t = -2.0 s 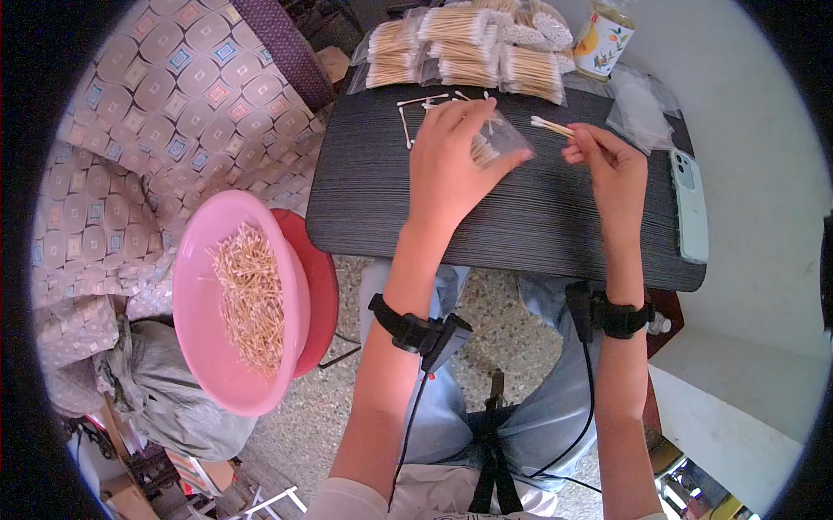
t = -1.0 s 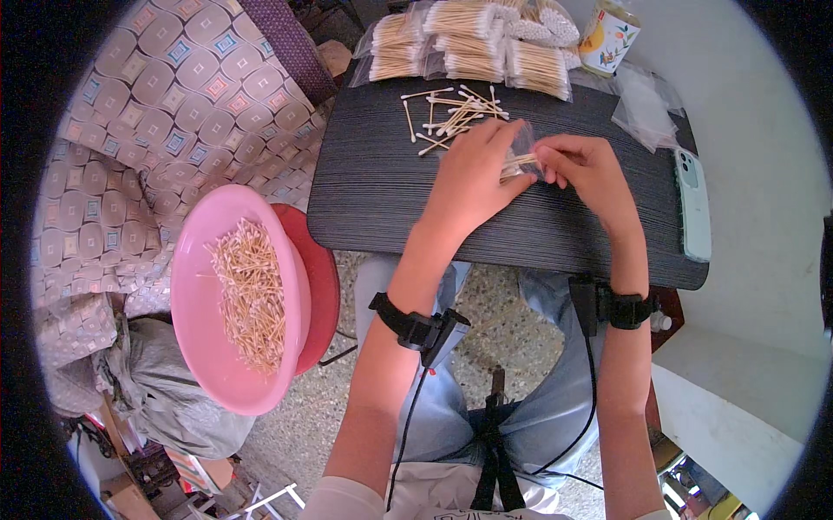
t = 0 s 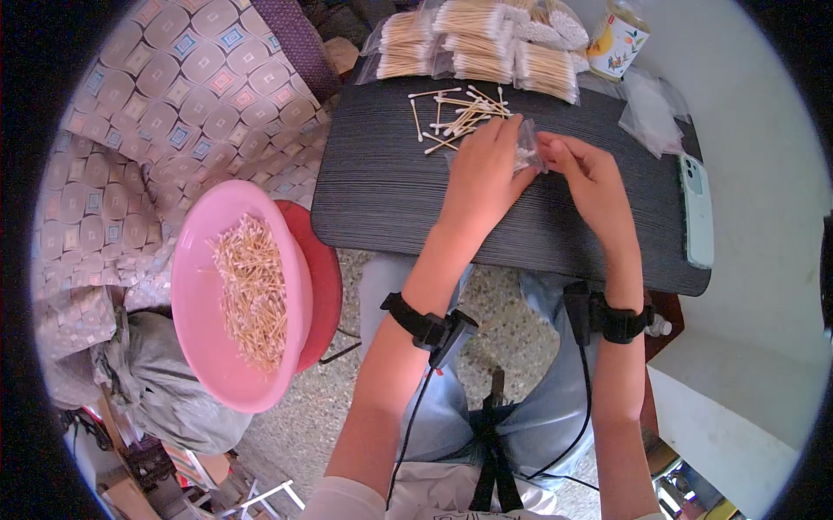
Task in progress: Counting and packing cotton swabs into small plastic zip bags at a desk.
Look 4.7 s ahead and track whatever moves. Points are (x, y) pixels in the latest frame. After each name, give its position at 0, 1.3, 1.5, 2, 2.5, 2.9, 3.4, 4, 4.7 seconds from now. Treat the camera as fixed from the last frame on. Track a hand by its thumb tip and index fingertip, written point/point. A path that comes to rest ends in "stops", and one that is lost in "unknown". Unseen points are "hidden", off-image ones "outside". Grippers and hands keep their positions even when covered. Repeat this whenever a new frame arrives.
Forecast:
clear zip bag of cotton swabs: (523, 152) (531, 163) (533, 163) (538, 160) (534, 153) (513, 148) (525, 162) (439, 187) (463, 181)
bunch of cotton swabs: (471, 112) (471, 112) (471, 112) (471, 112) (471, 112) (471, 112) (471, 112) (472, 113) (501, 130)
left hand: (530, 168)/(516, 118) (525, 148)/(518, 137) (521, 142)/(517, 136) (520, 142)/(521, 137) (513, 129)/(512, 130) (496, 123)/(490, 122) (535, 147)/(530, 142) (435, 161)/(439, 164) (467, 159)/(456, 155)
right hand: (550, 144)/(540, 138) (561, 132)/(559, 129) (563, 132)/(560, 130) (568, 124)/(565, 120) (554, 130)/(547, 124) (527, 138)/(519, 119) (553, 119)/(547, 112) (476, 145)/(491, 94) (529, 147)/(528, 130)

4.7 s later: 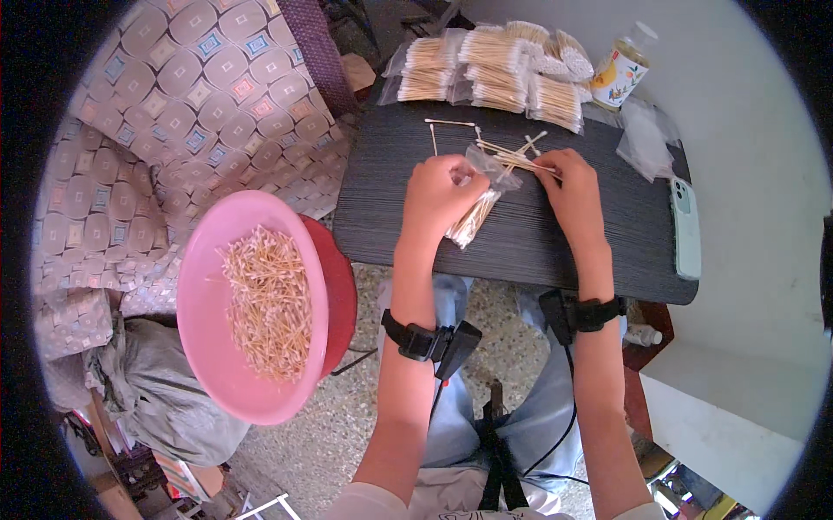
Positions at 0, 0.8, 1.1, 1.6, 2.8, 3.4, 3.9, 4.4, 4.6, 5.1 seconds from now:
clear zip bag of cotton swabs: (479, 203) (528, 205) (535, 196) (556, 183) (511, 195) stops
bunch of cotton swabs: (518, 159) (545, 159) (554, 154) (571, 144) (524, 133) (563, 138) (563, 147) (568, 157) (570, 162) (575, 172)
left hand: (483, 182)/(472, 178) (529, 183)/(518, 179) (532, 179)/(515, 172) (541, 148)/(532, 133) (527, 126)/(548, 143) (571, 138)/(581, 157) (575, 156)/(577, 150) (587, 176)/(582, 163) (579, 173)/(577, 161) (573, 177)/(569, 172)
right hand: (538, 172)/(538, 157) (553, 171)/(560, 162) (562, 164)/(567, 163) (586, 154)/(584, 155) (530, 159)/(519, 165) (617, 142)/(582, 121) (639, 145)/(603, 121) (587, 145)/(576, 120) (578, 146)/(564, 133) (571, 152)/(575, 155)

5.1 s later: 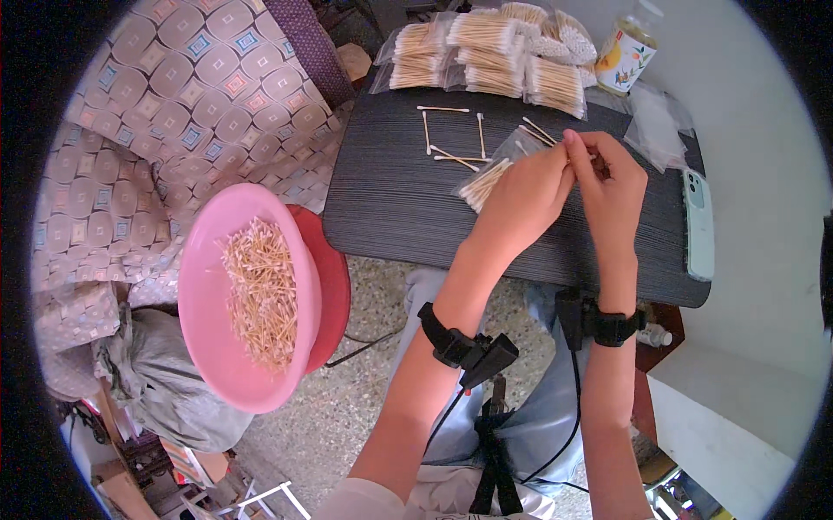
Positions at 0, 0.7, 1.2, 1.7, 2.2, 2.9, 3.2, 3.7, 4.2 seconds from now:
clear zip bag of cotton swabs: (492, 177) (492, 177) (492, 177) (528, 167) (531, 169) (535, 190) (536, 190) (539, 181) (535, 178)
bunch of cotton swabs: (573, 159) (567, 157) (558, 151) (585, 146) (564, 159) (540, 186) hidden hidden hidden
left hand: (571, 165)/(568, 159) (553, 139)/(552, 158) (542, 132)/(552, 141) (548, 177)/(515, 125) (540, 182)/(524, 130) (551, 202)/(553, 156) (554, 200)/(551, 154) (547, 193)/(538, 144) (538, 187)/(536, 142)
right hand: (569, 137)/(574, 140) (585, 130)/(570, 144) (575, 145)/(563, 151) (604, 150)/(602, 154) (581, 156)/(581, 161) (551, 177)/(552, 191) (548, 169)/(544, 167) (551, 164)/(548, 161) (547, 175)/(541, 173)

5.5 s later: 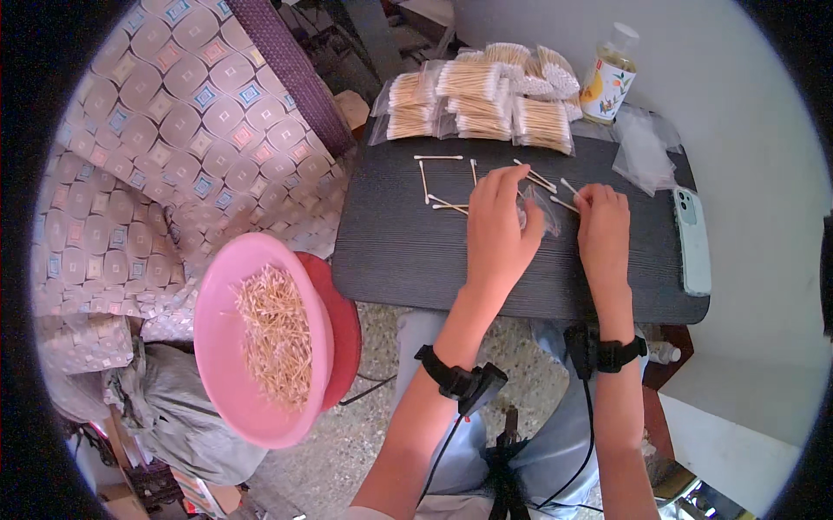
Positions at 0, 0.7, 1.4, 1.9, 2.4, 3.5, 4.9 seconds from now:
clear zip bag of cotton swabs: (534, 214) (518, 245) stops
thin bunch of cotton swabs: (569, 199) (521, 174) (495, 179) (520, 180) (483, 174) (493, 179) (490, 161)
left hand: (527, 202)/(525, 169) (527, 170)/(545, 175) (493, 160)/(483, 140) (519, 170)/(523, 154) (487, 163)/(490, 153) (497, 164)/(501, 158) (488, 155)/(509, 155)
right hand: (580, 200)/(584, 200) (541, 187)/(546, 177) (567, 226)/(571, 218) (547, 191)/(548, 183) (534, 192)/(549, 171) (543, 176)/(549, 174) (515, 182)/(500, 169)

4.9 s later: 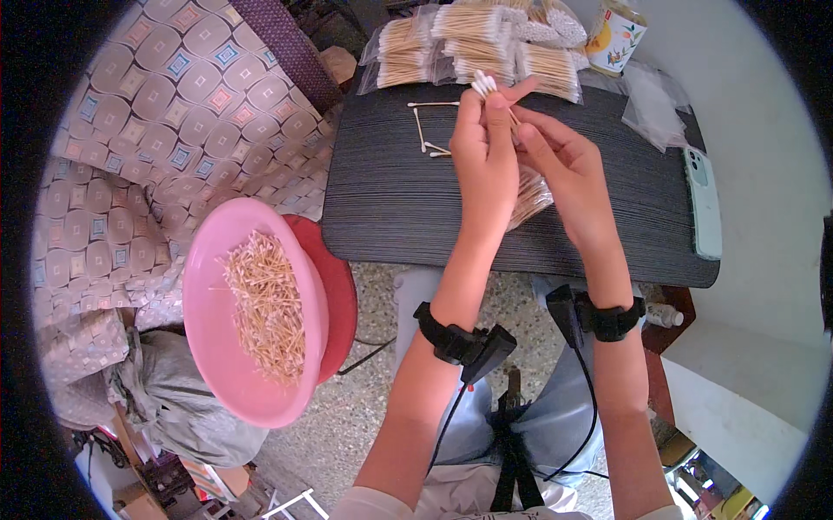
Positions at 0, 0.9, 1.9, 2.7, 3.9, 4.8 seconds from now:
clear zip bag of cotton swabs: (528, 198) (528, 198) (560, 187) (546, 187) (543, 189) (539, 184)
thin bunch of cotton swabs: (497, 103) (568, 146) (569, 169) (567, 172) (550, 173) (553, 177)
left hand: (495, 94)/(517, 96) (559, 126)/(557, 111) (574, 203)/(564, 147) (534, 177)/(535, 162) (560, 209)/(546, 137) (553, 188)/(537, 146)
right hand: (525, 125)/(507, 112) (584, 154)/(567, 151) (590, 158)/(582, 168) (582, 162)/(579, 176) (563, 158)/(559, 165) (565, 161)/(561, 174)

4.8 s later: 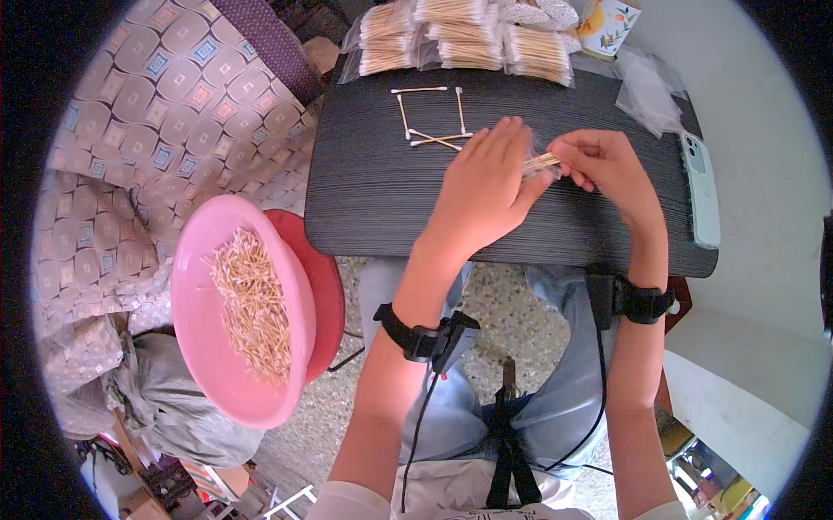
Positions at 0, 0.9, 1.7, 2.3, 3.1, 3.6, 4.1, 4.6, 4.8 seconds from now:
clear zip bag of cotton swabs: (527, 169) (509, 170) (524, 166) (532, 152) (533, 166) (538, 147) (535, 143) (538, 142) (532, 146)
left hand: (544, 174)/(526, 130) (540, 170)/(520, 125) (547, 179)/(509, 109) (537, 134)/(528, 99) (524, 129)/(535, 126) (523, 131)/(520, 109) (542, 129)/(543, 129) (546, 132)/(537, 117) (536, 124)/(529, 116)
right hand: (555, 146)/(552, 159) (544, 156)/(532, 148) (540, 156)/(540, 153) (541, 136)/(533, 117) (551, 136)/(536, 136) (557, 124)/(538, 113) (550, 126)/(543, 128) (566, 104)/(546, 108) (553, 112)/(539, 116)

